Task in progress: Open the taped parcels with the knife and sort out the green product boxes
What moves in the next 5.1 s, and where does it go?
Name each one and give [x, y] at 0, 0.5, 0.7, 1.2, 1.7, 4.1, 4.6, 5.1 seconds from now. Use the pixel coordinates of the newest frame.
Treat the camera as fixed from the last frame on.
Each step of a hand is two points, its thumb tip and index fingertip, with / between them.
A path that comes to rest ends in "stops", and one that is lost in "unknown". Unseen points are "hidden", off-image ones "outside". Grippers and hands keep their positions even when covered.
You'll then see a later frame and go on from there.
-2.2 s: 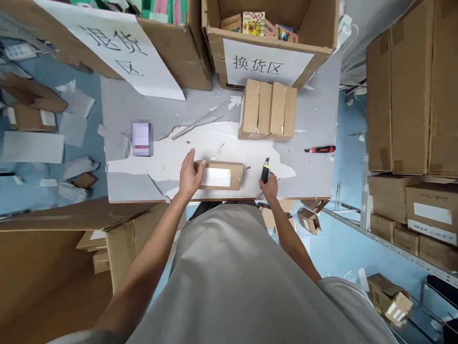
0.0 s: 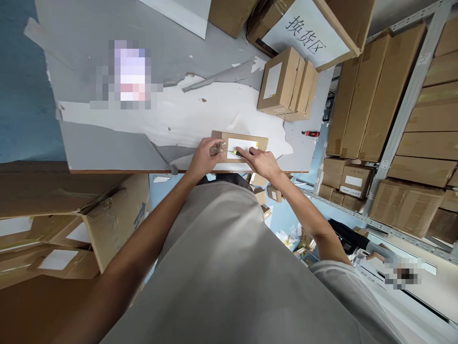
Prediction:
small cardboard parcel with white label: [240, 148] [240, 148] [239, 147] [239, 148] [233, 147] [251, 141] stops
yellow and black utility knife: [240, 154] [240, 153] [238, 151] [258, 149] [287, 152] [286, 148] [265, 152] [272, 154]
left hand: [223, 154]/[224, 143] [223, 154]/[224, 142] [222, 153]/[224, 142] [222, 152]/[222, 141] [224, 148]/[216, 139] [247, 131]/[240, 126] [247, 132]/[241, 128] [242, 133]/[242, 129]
right hand: [242, 158]/[236, 147] [250, 157]/[236, 146] [249, 156]/[235, 146] [263, 152]/[252, 147] [279, 153]/[269, 150] [269, 153]/[266, 143] [252, 159]/[248, 145] [259, 159]/[251, 146]

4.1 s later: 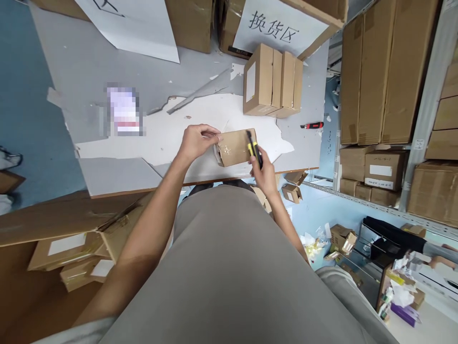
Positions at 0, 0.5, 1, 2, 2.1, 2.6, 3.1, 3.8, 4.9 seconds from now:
yellow and black utility knife: [255, 150] [232, 160] [236, 160] [239, 162] [239, 163] [234, 165] [229, 162] [222, 167] [260, 159]
left hand: [225, 138]/[220, 134] [225, 140]/[220, 136] [221, 141]/[221, 137] [224, 142]/[219, 138] [225, 141]/[219, 138] [225, 140]/[217, 137] [224, 138]/[218, 136] [226, 141]/[219, 140] [251, 154]/[254, 148]
right hand: [250, 157]/[249, 147] [233, 165]/[230, 152] [239, 164]/[232, 152] [241, 166]/[228, 153] [241, 166]/[228, 154] [240, 171]/[226, 157] [229, 162]/[224, 151] [229, 180]/[224, 161] [260, 166]/[261, 150]

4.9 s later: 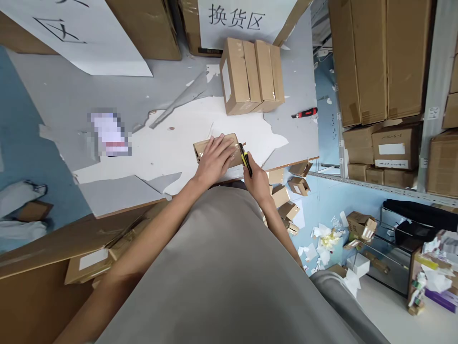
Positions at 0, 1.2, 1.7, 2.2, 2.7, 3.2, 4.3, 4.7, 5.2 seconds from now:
small cardboard parcel with white label: [218, 152] [218, 152] [218, 153] [220, 154] [203, 163] [218, 161] [222, 163] stops
yellow and black utility knife: [245, 160] [244, 158] [243, 156] [249, 167] [240, 153] [249, 149] [210, 169] [246, 162] [264, 161]
left hand: [234, 156]/[239, 149] [236, 156]/[240, 147] [237, 155]/[239, 149] [234, 158]/[238, 149] [202, 174]/[202, 158] [195, 170]/[193, 165] [204, 173]/[198, 161] [202, 172]/[196, 161] [205, 170]/[198, 163]
right hand: [246, 167]/[247, 150] [248, 174]/[243, 148] [249, 172]/[243, 147] [252, 177]/[254, 158] [237, 151]/[235, 152] [247, 155]/[245, 152] [221, 170]/[212, 166] [253, 164]/[245, 161] [274, 162]/[264, 160]

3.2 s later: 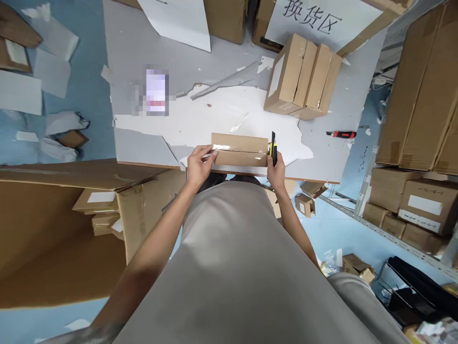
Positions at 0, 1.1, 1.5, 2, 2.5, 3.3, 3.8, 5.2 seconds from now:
small cardboard parcel with white label: [240, 150] [243, 153] [242, 155] [244, 155] [235, 151] [269, 150] [274, 152] [274, 153]
yellow and black utility knife: [273, 149] [227, 156] [264, 162] [284, 166] [277, 159] [302, 144] [299, 149] [269, 171]
left hand: [217, 150]/[216, 146] [222, 157]/[221, 144] [221, 155]/[219, 143] [225, 154]/[221, 146] [216, 147]/[208, 140] [251, 155]/[249, 153] [262, 146]/[257, 138] [263, 146]/[258, 140]
right hand: [270, 155]/[268, 151] [240, 159]/[233, 153] [272, 165]/[265, 159] [293, 171]/[284, 166] [269, 153]/[269, 159] [291, 149]/[292, 152] [293, 155]/[290, 148] [271, 178]/[267, 167]

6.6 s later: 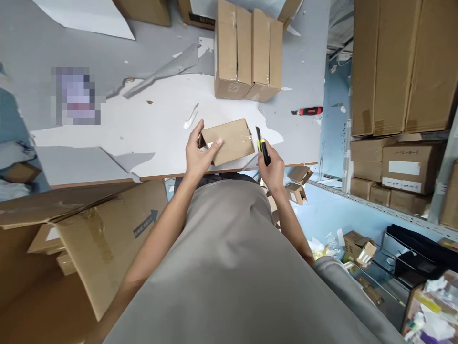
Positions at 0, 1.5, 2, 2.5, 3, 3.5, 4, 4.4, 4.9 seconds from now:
small cardboard parcel with white label: [228, 141] [226, 139] [207, 149] [194, 137] [186, 132] [181, 132] [183, 138] [185, 137] [183, 132]
yellow and black utility knife: [263, 147] [273, 139] [266, 143] stops
left hand: [222, 139]/[207, 120] [217, 136]/[202, 129] [192, 146]/[187, 152] [155, 130]/[161, 133] [150, 131]/[156, 133] [145, 130]/[151, 144] [161, 152]/[157, 152] [162, 158]/[158, 151] [175, 143]/[178, 141]
right hand: [261, 152]/[260, 137] [270, 143]/[276, 134] [239, 134]/[234, 137] [225, 136]/[223, 141] [211, 135]/[220, 134] [210, 131]/[220, 132] [208, 124]/[209, 125] [205, 103]/[215, 118] [189, 133]/[203, 146]

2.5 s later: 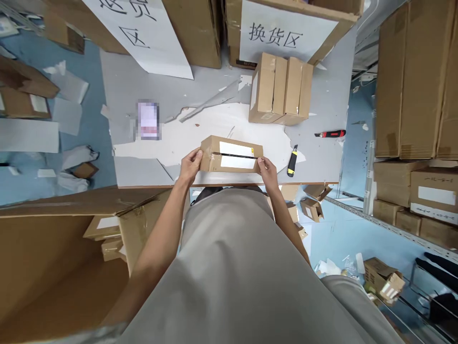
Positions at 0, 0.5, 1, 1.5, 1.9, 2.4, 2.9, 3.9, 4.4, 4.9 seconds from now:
left hand: [203, 149]/[204, 149] [199, 150]/[201, 150] [201, 151]/[200, 160] [208, 167]/[203, 166] [208, 172]/[203, 166] [218, 160]/[218, 158] [195, 156]/[200, 161] [206, 161]/[206, 162] [206, 164]/[207, 160] [194, 149]/[201, 161]
right hand: [259, 157]/[255, 159] [247, 155]/[252, 153] [247, 152]/[252, 152] [246, 146]/[245, 146] [244, 128]/[249, 139] [231, 153]/[238, 163] [255, 161]/[253, 164] unknown

